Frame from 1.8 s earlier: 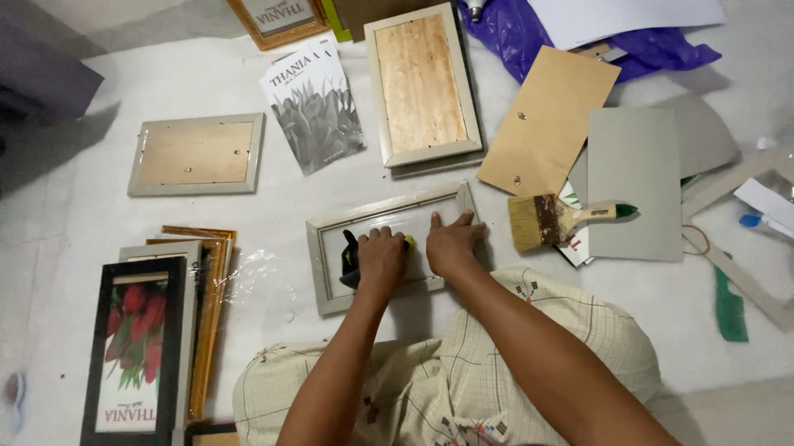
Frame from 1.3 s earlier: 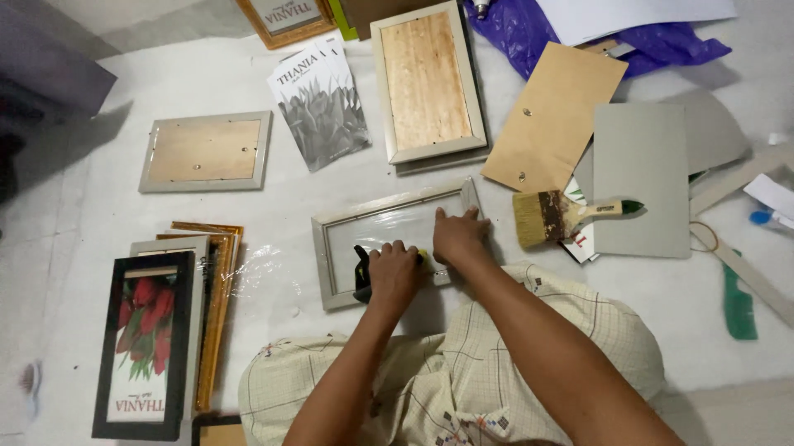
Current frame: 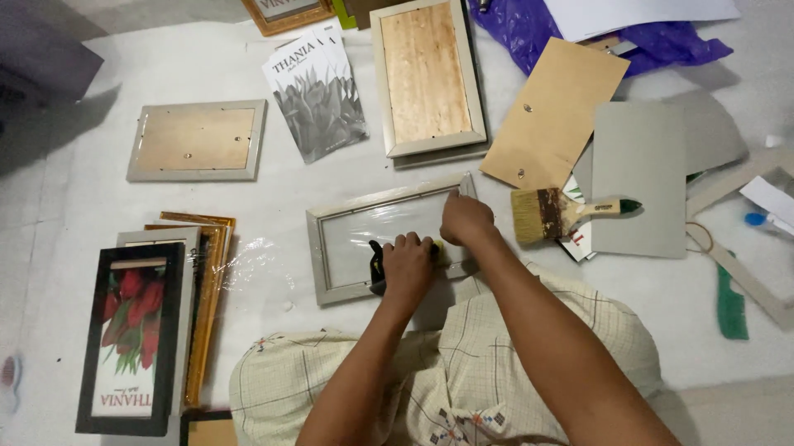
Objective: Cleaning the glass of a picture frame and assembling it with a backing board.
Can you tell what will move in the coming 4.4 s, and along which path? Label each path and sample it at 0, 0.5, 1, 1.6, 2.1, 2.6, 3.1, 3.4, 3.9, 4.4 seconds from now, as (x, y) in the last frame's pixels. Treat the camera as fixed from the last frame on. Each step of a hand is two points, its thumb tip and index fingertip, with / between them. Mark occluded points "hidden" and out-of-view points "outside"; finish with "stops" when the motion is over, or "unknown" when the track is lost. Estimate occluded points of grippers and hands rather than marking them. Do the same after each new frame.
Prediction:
yellow and black cloth: (381, 264) (389, 230) (399, 264) (393, 236) (390, 238) (386, 263) (378, 226) (378, 242) (371, 264) (362, 230)
left hand: (430, 255)/(429, 242) (425, 212)/(425, 201) (441, 257)/(448, 245) (432, 219)/(434, 204) (432, 228)/(437, 209) (428, 253)/(435, 239) (412, 206)/(418, 198) (417, 229)/(423, 217) (413, 253)/(416, 241) (399, 209)/(401, 206)
right hand: (451, 224)/(458, 197) (454, 213)/(458, 217) (452, 218)/(456, 220) stops

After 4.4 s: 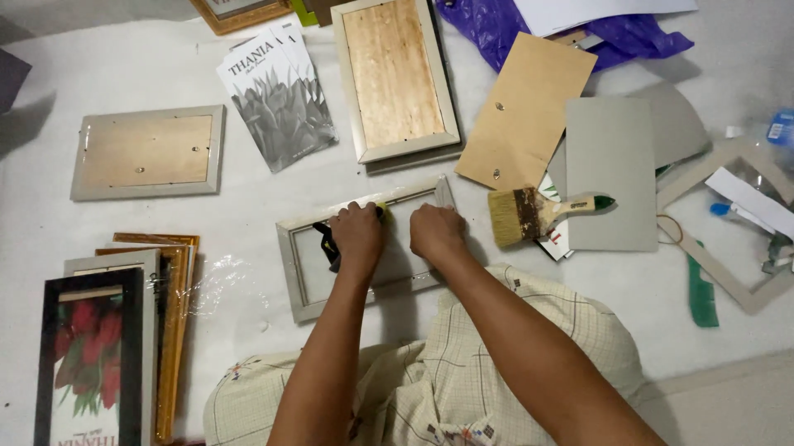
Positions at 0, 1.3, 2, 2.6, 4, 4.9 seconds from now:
yellow and black cloth: (333, 240) (319, 251) (324, 281) (315, 258) (294, 295) (281, 261)
left hand: (371, 216)/(373, 213) (361, 230)/(362, 221) (365, 259)/(366, 246) (358, 236)/(360, 225) (338, 269)/(336, 260) (318, 232)/(321, 225)
right hand: (422, 232)/(429, 230) (423, 244)/(429, 217) stops

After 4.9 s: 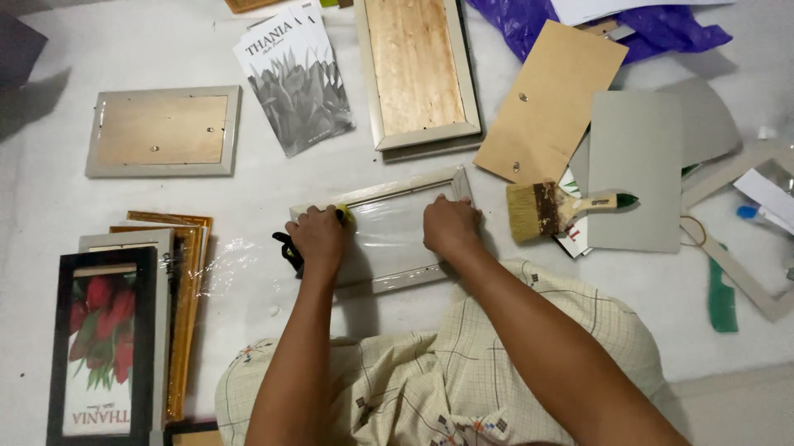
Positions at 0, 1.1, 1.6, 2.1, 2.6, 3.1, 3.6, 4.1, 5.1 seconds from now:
yellow and black cloth: (294, 248) (291, 255) (292, 252) (316, 275) (327, 237) (339, 252) (344, 268) (356, 267) (530, 206)
left hand: (332, 219)/(335, 212) (327, 221)/(328, 223) (335, 226)/(333, 228) (364, 266)/(364, 254) (378, 222)/(375, 211) (387, 240)/(390, 230) (402, 269)/(400, 251) (410, 267)/(405, 248) (619, 225)/(624, 195)
right hand: (437, 233)/(446, 201) (434, 234)/(444, 199) (435, 231)/(442, 200) (436, 237)/(443, 205) (436, 236)/(440, 211) (439, 234)/(444, 208) (420, 242)/(430, 225) (409, 255)/(413, 215) (423, 177)/(421, 151)

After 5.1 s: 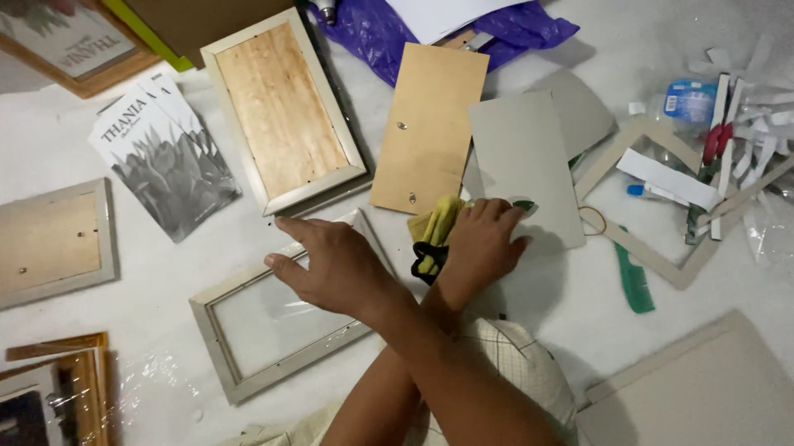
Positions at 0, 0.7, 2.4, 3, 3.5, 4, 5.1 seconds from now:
grey rectangular backing card: (525, 167) (525, 167) (304, 217) (300, 257) (290, 247) (310, 260) (313, 277)
left hand: (523, 240)/(520, 211) (520, 202)/(479, 177) unknown
right hand: (274, 261)/(279, 224) (289, 255)/(291, 221) (334, 243)/(351, 215) (313, 301)/(323, 259) (319, 280)/(318, 252) (356, 265)/(359, 260) (302, 284)/(294, 239)

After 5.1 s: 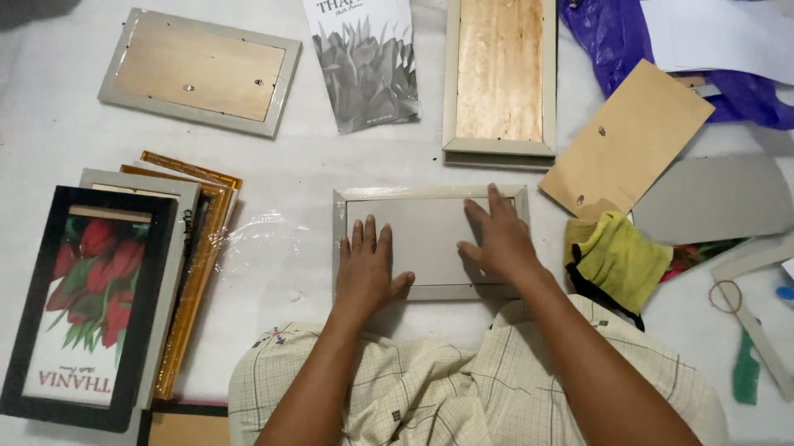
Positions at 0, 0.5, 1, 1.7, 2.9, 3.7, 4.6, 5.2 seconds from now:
left hand: (410, 276)/(385, 227) (427, 265)/(398, 211) (433, 272)/(397, 212) (435, 270)/(392, 209) (398, 231)/(364, 200) (398, 230)/(366, 199) (402, 265)/(384, 215) (295, 230)/(264, 216)
right hand: (462, 245)/(469, 201) (455, 265)/(453, 217) (454, 269)/(455, 215) (453, 269)/(459, 211) (456, 258)/(470, 212) (455, 259)/(464, 215) (467, 267)/(466, 212) (462, 271)/(461, 217)

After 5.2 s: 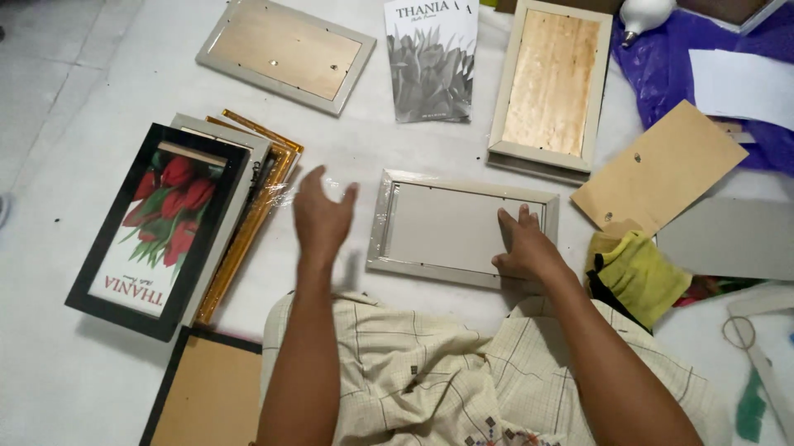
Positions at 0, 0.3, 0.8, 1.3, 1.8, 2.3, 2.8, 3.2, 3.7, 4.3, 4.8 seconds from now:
clear plastic film: (295, 201) (295, 201) (312, 205) (327, 215) (460, 210) (464, 213) (464, 225) (463, 221) (462, 220) (460, 221) (467, 220)
left hand: (353, 193)/(325, 176) (296, 222)/(278, 228) (262, 218)/(268, 240) (312, 199)/(308, 200) (476, 238)/(472, 236) (480, 238)/(476, 214) (387, 193)/(378, 179) (388, 206)/(383, 198) (394, 212)/(390, 205) (409, 215)/(400, 196) (459, 243)/(456, 202)
right hand: (496, 261)/(502, 211) (493, 262)/(499, 212) (495, 263)/(501, 216) (494, 258)/(505, 217) (528, 184)/(505, 213) (510, 228)/(515, 236) (538, 237)/(550, 238) (491, 232)/(500, 201) (462, 247)/(487, 206) (477, 238)/(496, 191) (461, 238)/(492, 207)

